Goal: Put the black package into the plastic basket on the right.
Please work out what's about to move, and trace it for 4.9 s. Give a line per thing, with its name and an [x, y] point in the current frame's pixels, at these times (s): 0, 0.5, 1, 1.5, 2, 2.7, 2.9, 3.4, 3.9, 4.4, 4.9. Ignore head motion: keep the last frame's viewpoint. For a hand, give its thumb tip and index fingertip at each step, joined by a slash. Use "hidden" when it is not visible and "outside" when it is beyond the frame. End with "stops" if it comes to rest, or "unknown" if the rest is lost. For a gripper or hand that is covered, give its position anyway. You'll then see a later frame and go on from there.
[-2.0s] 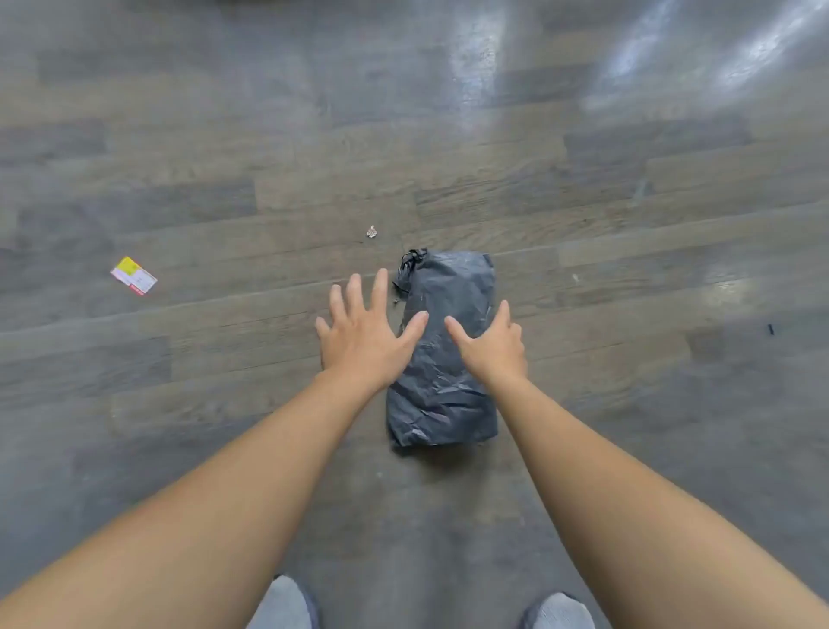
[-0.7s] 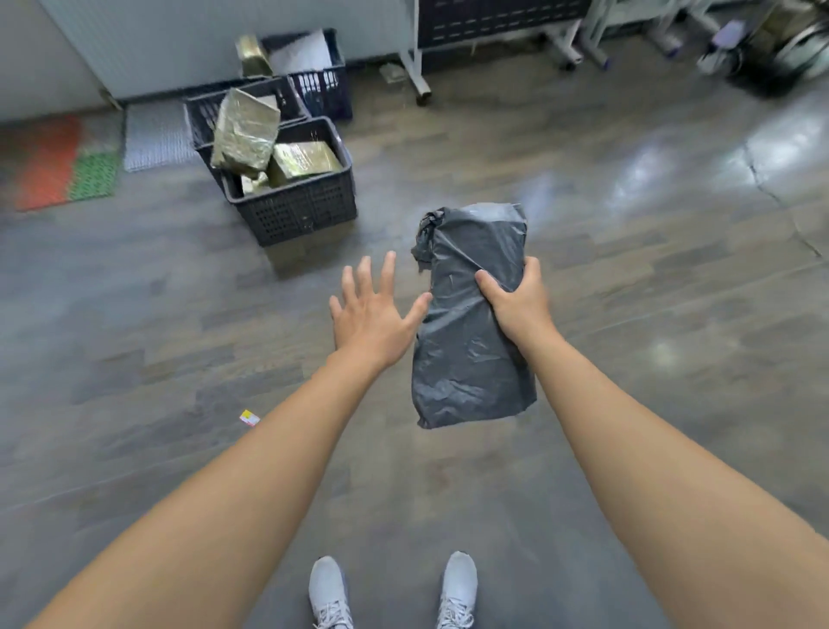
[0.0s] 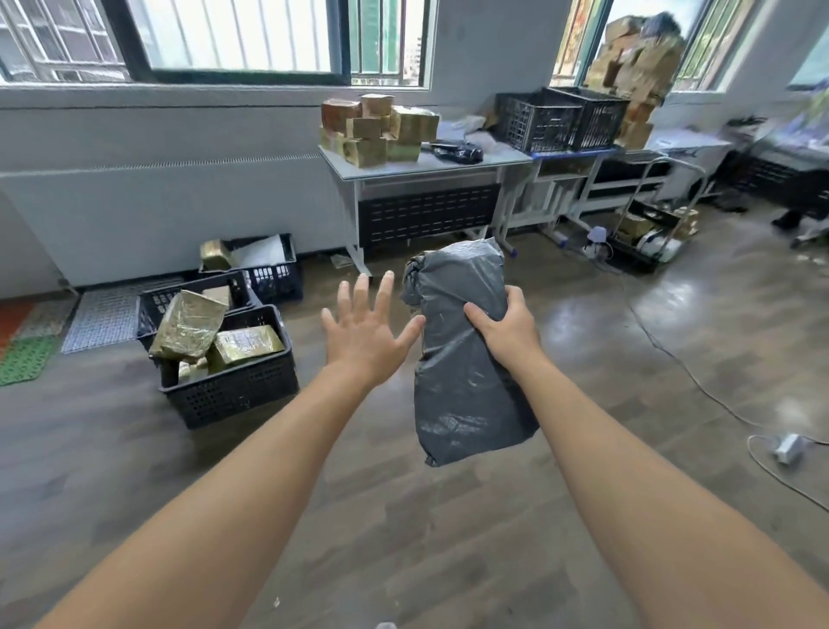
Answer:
black plastic mailer package: [469, 353] [494, 237] [520, 183] [509, 149] [514, 132] [513, 114] [507, 110] [492, 103] [490, 96] [484, 96] [479, 96]
left hand: [418, 314]/[384, 271] [463, 208]/[439, 183] [499, 155]/[480, 135] [493, 130]/[479, 115] [501, 116]/[491, 106] [500, 106]/[492, 95] [495, 102]/[487, 91] [486, 102]/[482, 98] [488, 86]/[484, 93] [475, 90]/[474, 90] [476, 94]/[470, 94]
right hand: [466, 301]/[490, 291] [496, 200]/[522, 184] [520, 156]/[535, 147] [509, 127]/[524, 120] [516, 113]/[528, 107] [512, 99]/[520, 95] [505, 95]/[512, 93] [491, 90]/[494, 89] [489, 83]/[483, 86] [484, 88]/[484, 87] [479, 88]/[481, 83]

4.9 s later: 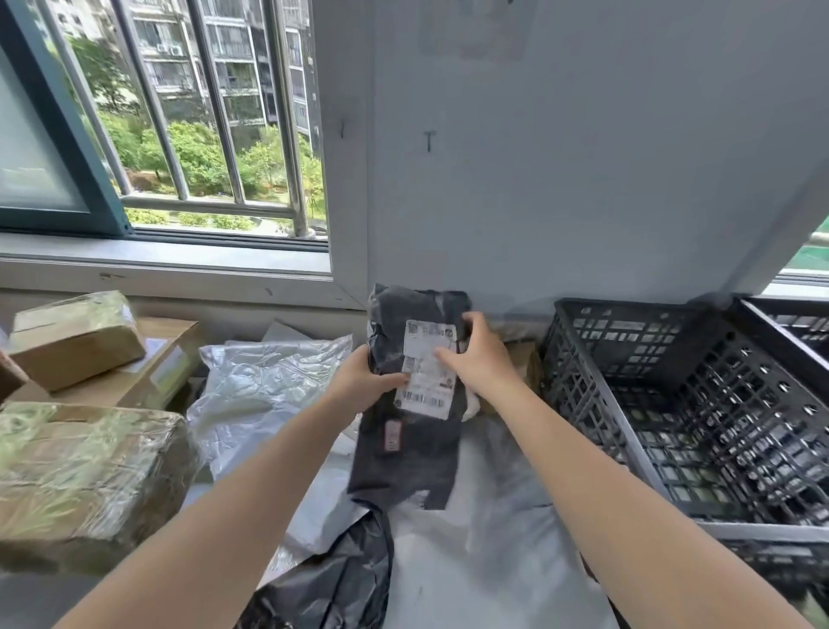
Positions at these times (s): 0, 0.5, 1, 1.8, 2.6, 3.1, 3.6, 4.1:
black plastic mailer package: [414, 396] [397, 377] [410, 312] [413, 306] [411, 319] [556, 354] [809, 403] [825, 345]
left hand: [408, 380]/[394, 361] [393, 335]/[400, 324] [387, 307]/[378, 295] [384, 305]/[390, 290] [390, 307]/[375, 283] [523, 327]/[508, 304] [781, 401]/[736, 352] [815, 354]/[778, 317]
right hand: [434, 347]/[461, 316] [416, 354]/[433, 339] [449, 326]/[459, 310] [449, 292]/[453, 293] [433, 313]/[472, 276] [571, 332]/[609, 303] [801, 372]/[822, 345] outside

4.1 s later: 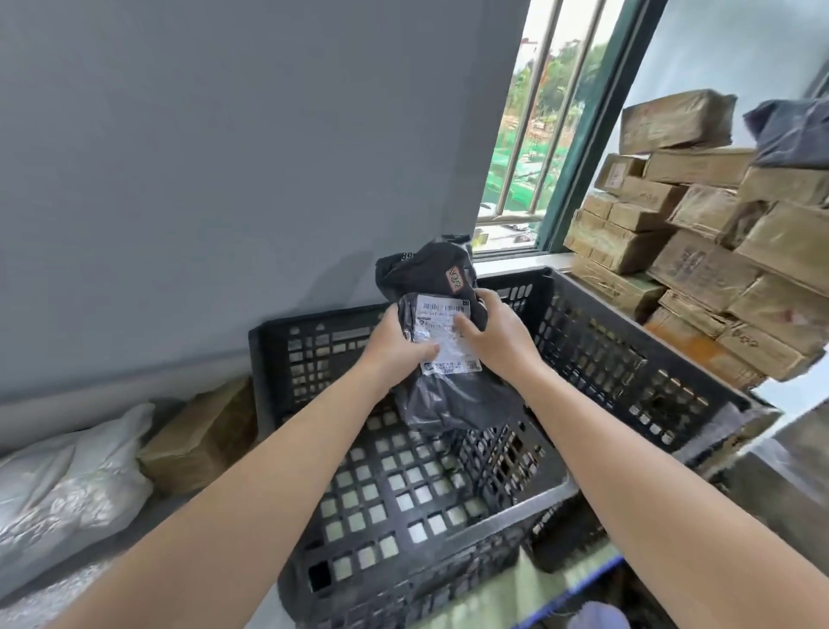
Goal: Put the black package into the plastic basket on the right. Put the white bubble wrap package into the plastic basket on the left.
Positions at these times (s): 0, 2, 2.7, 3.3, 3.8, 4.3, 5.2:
black plastic mailer package: [443, 337] [503, 389] [551, 394] hidden hidden hidden hidden
left hand: [440, 347]/[417, 312] [519, 385]/[495, 351] [413, 317]/[364, 267] outside outside outside outside
right hand: [455, 312]/[474, 289] [516, 395]/[495, 353] [432, 323]/[423, 262] outside outside outside outside

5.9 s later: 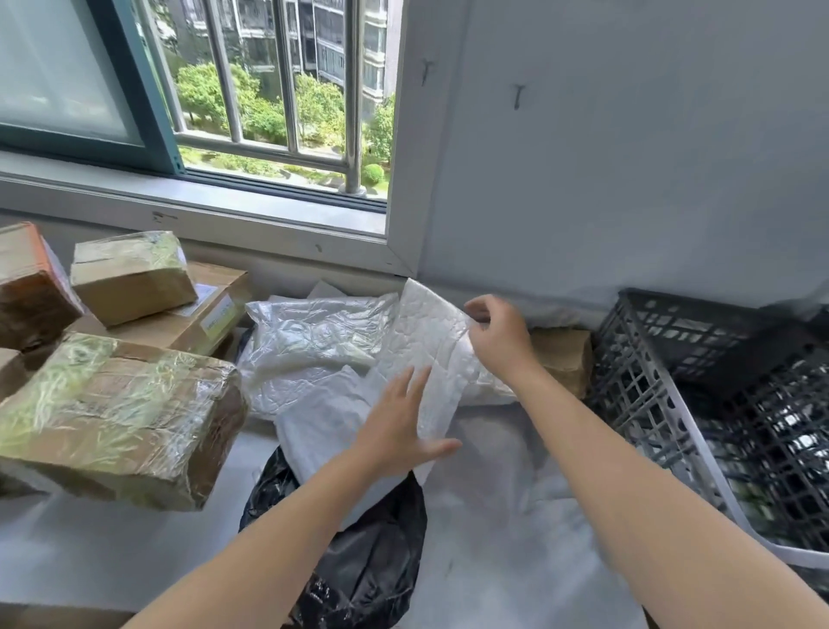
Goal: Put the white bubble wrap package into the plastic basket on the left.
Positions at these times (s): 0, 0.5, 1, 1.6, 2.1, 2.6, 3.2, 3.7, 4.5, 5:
square white bubble mailer marked 7396: [421, 363] [417, 349] [418, 347] [419, 305] [424, 269] [411, 249] [651, 334] outside [689, 422] [634, 427]
left hand: [459, 443]/[427, 362] [392, 344]/[407, 325] [365, 338]/[360, 326] [392, 315]/[364, 280] [389, 285]/[356, 241] [370, 268]/[338, 225] [606, 322]/[559, 239] [796, 405]/[785, 359] [661, 416]/[644, 375] [643, 469]/[619, 413]
right hand: [476, 324]/[463, 311] [453, 294]/[464, 276] [465, 308]/[485, 295] [483, 280]/[503, 258] [489, 274]/[526, 210] [477, 267]/[520, 188] [713, 344]/[759, 303] outside [737, 418]/[725, 404] [666, 454]/[651, 406]

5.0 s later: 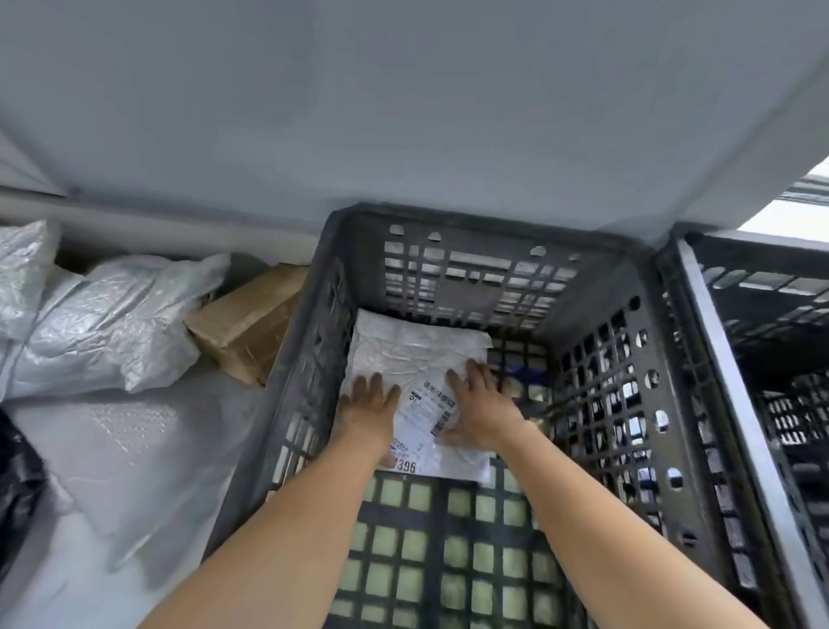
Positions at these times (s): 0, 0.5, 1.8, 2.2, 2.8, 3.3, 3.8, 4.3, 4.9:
square white bubble mailer marked 7396: [417, 396] [429, 408] [402, 438] stops
narrow white bubble mailer: [23, 276] [23, 276] [23, 276] [23, 276] [23, 276] [1, 298] outside outside outside
left hand: [389, 459]/[393, 379] [414, 420]/[400, 346] outside outside outside outside outside outside outside
right hand: [438, 435]/[451, 367] [439, 418]/[448, 337] outside outside outside/[6, 296] outside/[6, 289] outside outside outside

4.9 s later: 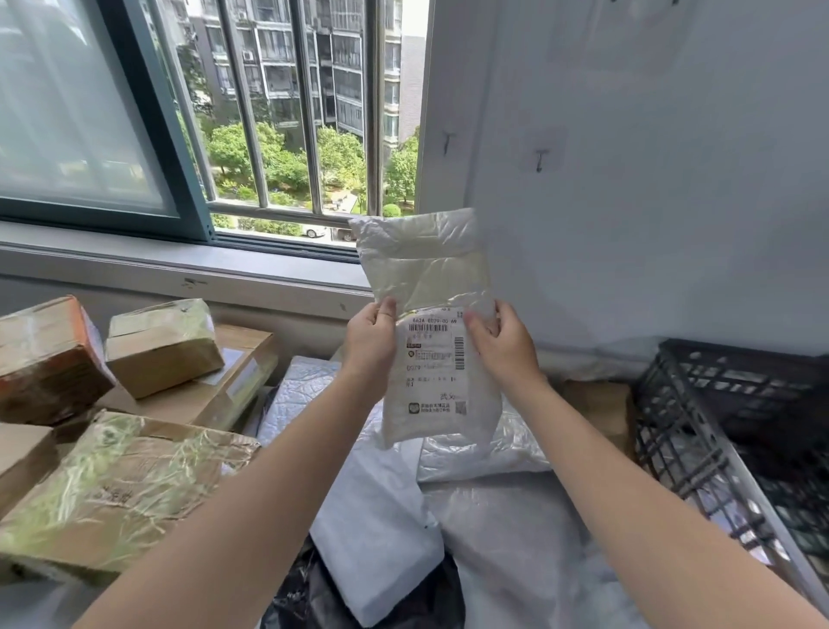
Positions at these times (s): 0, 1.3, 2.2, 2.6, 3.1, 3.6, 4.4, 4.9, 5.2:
narrow white bubble mailer: [430, 327] [491, 249] [810, 361] outside outside [810, 536] [784, 523] [790, 533] [790, 533]
left hand: [392, 298]/[405, 317] [462, 280]/[446, 233] [759, 393]/[727, 314] outside outside outside/[775, 491] [806, 550]/[762, 474] outside/[796, 364] [771, 415]/[717, 336]
right hand: [464, 310]/[471, 308] [558, 236]/[593, 190] outside outside outside outside [819, 555]/[789, 480] outside/[811, 366] [765, 411]/[757, 335]

